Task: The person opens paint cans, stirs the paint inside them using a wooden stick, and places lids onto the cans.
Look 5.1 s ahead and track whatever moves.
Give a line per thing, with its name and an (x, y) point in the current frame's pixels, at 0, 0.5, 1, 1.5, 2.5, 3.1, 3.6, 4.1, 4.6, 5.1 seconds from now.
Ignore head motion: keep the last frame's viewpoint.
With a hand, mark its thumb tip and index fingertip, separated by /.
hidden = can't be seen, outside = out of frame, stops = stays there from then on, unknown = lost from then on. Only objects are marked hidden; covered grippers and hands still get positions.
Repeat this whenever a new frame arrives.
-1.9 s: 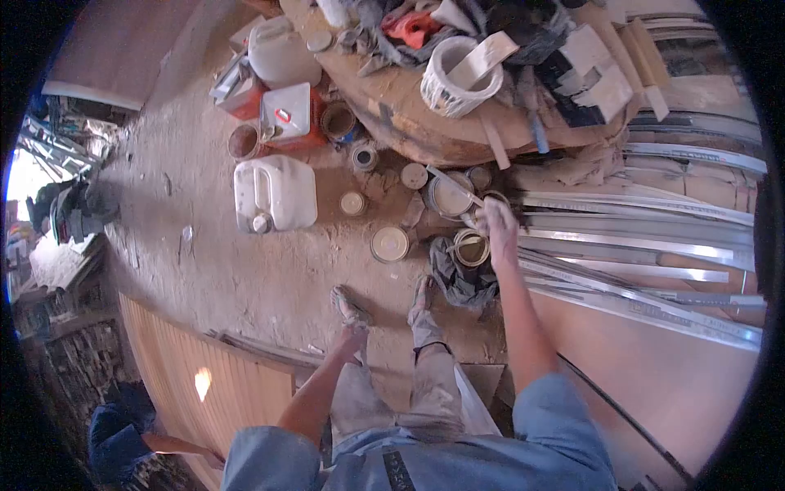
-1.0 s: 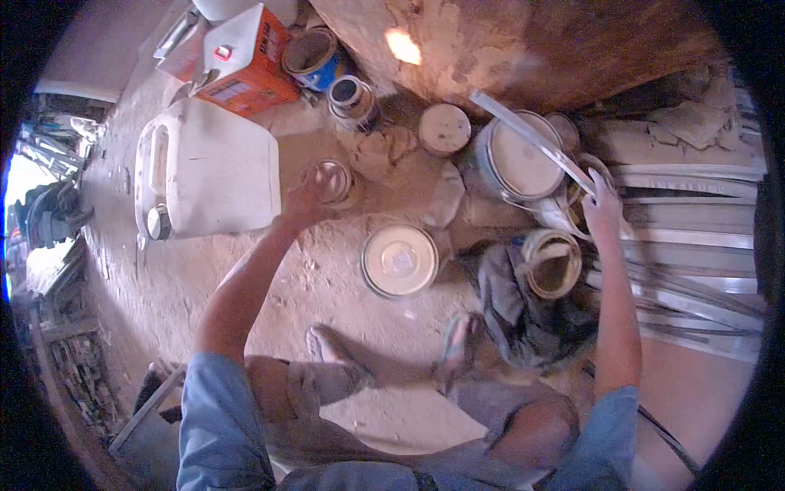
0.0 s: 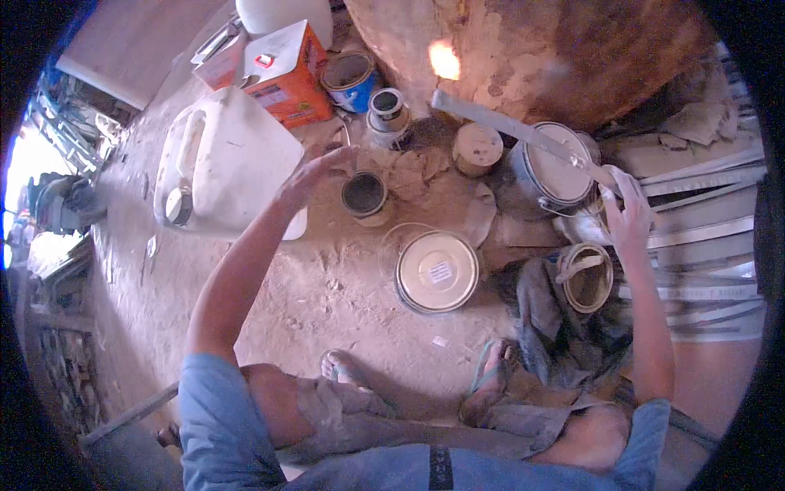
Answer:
wooden stirring stick: (552, 146) (545, 124) (544, 157) (512, 204) (608, 230) (537, 222) (496, 286) (486, 278) (481, 285) (481, 276)
small paint can lid: (343, 147) (545, 165) (568, 169) stops
large cream paint can lid: (437, 270) (437, 270) (437, 270) (443, 274) (308, 134) (335, 136) (339, 140) (341, 140) (344, 138) (349, 138)
left hand: (351, 160)/(347, 137) (535, 135)/(552, 143) (468, 223)/(466, 192) (432, 323)/(480, 261) (324, 146)/(319, 122) (351, 150)/(342, 119) (354, 157)/(345, 127) (355, 156)/(347, 122) (358, 154)/(350, 121) (364, 153)/(357, 120)
right hand: (608, 192)/(609, 168) (624, 201)/(627, 173) (590, 227)/(591, 207) (524, 232)/(519, 192) (633, 214)/(621, 203) (493, 244)/(488, 246) (462, 289)/(475, 277) (449, 284)/(448, 272) (446, 285)/(446, 273) (447, 284)/(448, 265)

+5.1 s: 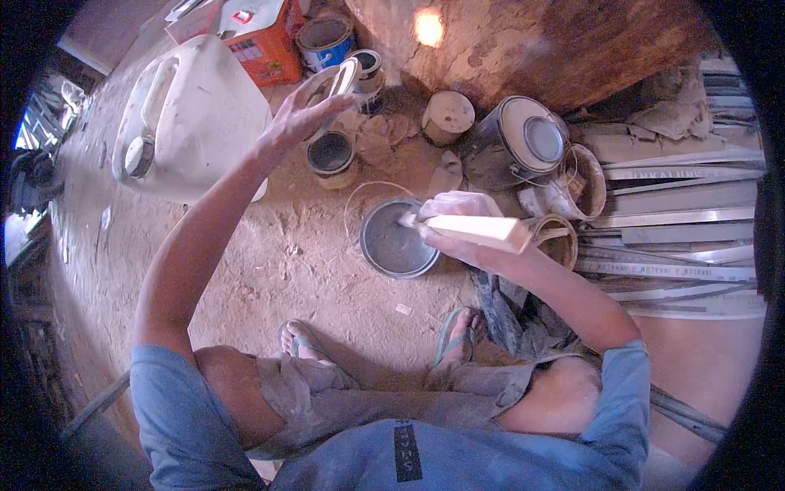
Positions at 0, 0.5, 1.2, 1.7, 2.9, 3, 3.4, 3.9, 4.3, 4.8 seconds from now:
wooden stirring stick: (464, 227) (459, 237) (417, 220) (459, 216) (459, 211) (465, 215) (462, 213) (462, 218) stops
left hand: (348, 98)/(339, 71) (348, 97)/(345, 72) (344, 102)/(336, 73) (354, 102)/(349, 74) (357, 104)/(347, 75) (356, 103)/(348, 76) (355, 105)/(346, 76) (357, 109)/(351, 77) (354, 112)/(347, 82) (356, 114)/(349, 84)
right hand: (425, 237)/(426, 218) (426, 239)/(432, 229) (410, 258)/(422, 249) (419, 248)/(427, 237) (417, 245)/(423, 240) (418, 234)/(422, 226) (415, 238)/(418, 229) (413, 229)/(417, 228) (413, 236)/(410, 223) (415, 235)/(418, 225)

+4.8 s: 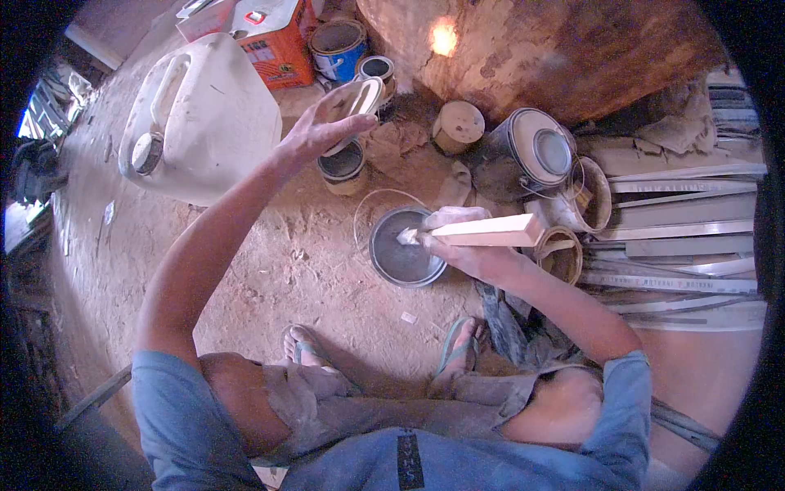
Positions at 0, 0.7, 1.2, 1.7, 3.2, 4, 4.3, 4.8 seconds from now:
wooden stirring stick: (472, 231) (466, 225) (469, 224) (469, 218) (464, 216) (465, 219) (469, 221) (464, 225)
large cream paint can lid: (352, 107) (352, 108) (354, 109) (354, 109) (356, 116) (360, 117) stops
left hand: (373, 121)/(365, 90) (373, 126)/(363, 89) (373, 127)/(366, 93) (372, 127)/(363, 91) (374, 136)/(369, 100) stops
right hand: (427, 245)/(430, 235) (436, 249)/(442, 241) (433, 249)/(446, 242) (435, 247)/(438, 240) (421, 247)/(428, 247) (434, 244)/(447, 234) (426, 238)/(429, 235) (430, 242)/(436, 241)

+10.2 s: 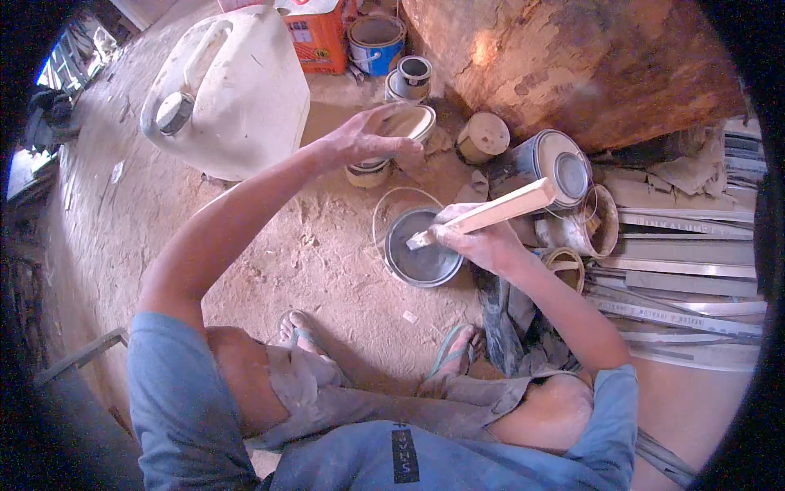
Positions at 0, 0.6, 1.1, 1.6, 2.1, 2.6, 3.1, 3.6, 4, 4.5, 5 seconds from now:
left hand: (416, 148)/(416, 111) (416, 151)/(410, 112) (416, 151)/(415, 109) (417, 152)/(411, 110) (417, 153)/(408, 108) (418, 149)/(409, 108) (414, 153)/(411, 108) (410, 149)/(406, 107) (410, 141)/(401, 105) (410, 153)/(404, 109) (411, 162)/(401, 113)
right hand: (438, 238)/(441, 238) (446, 229)/(451, 227) (451, 229)/(457, 230) (442, 230)/(446, 229) (436, 232)/(446, 237) (438, 232)/(441, 234) (442, 226)/(447, 225) (443, 231)/(452, 227) (447, 226)/(453, 226) (452, 227)/(459, 228) (447, 229)/(453, 228)

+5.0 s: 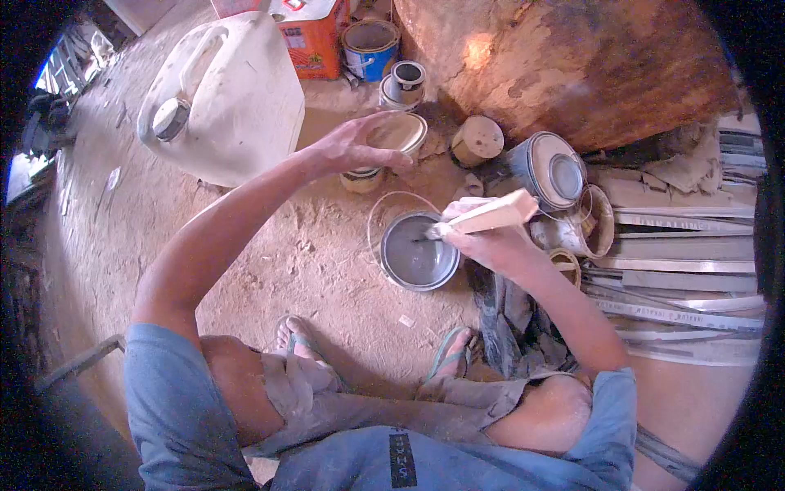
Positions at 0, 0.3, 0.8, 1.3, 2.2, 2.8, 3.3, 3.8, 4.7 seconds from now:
large cream paint can lid: (394, 135) (393, 135) (394, 138) (397, 140) (397, 144) (398, 147) stops
left hand: (405, 166)/(394, 117) (405, 164)/(398, 115) (405, 168)/(398, 121) (406, 170)/(401, 123) (406, 179)/(400, 127) (409, 183)/(401, 129) stops
right hand: (441, 232)/(447, 231) (436, 245)/(441, 250) (433, 238)/(440, 239) (436, 235)/(437, 235) (431, 250)/(433, 247) (435, 239)/(437, 238) (437, 235)/(442, 232) (438, 234)/(443, 234) (440, 228)/(445, 231)

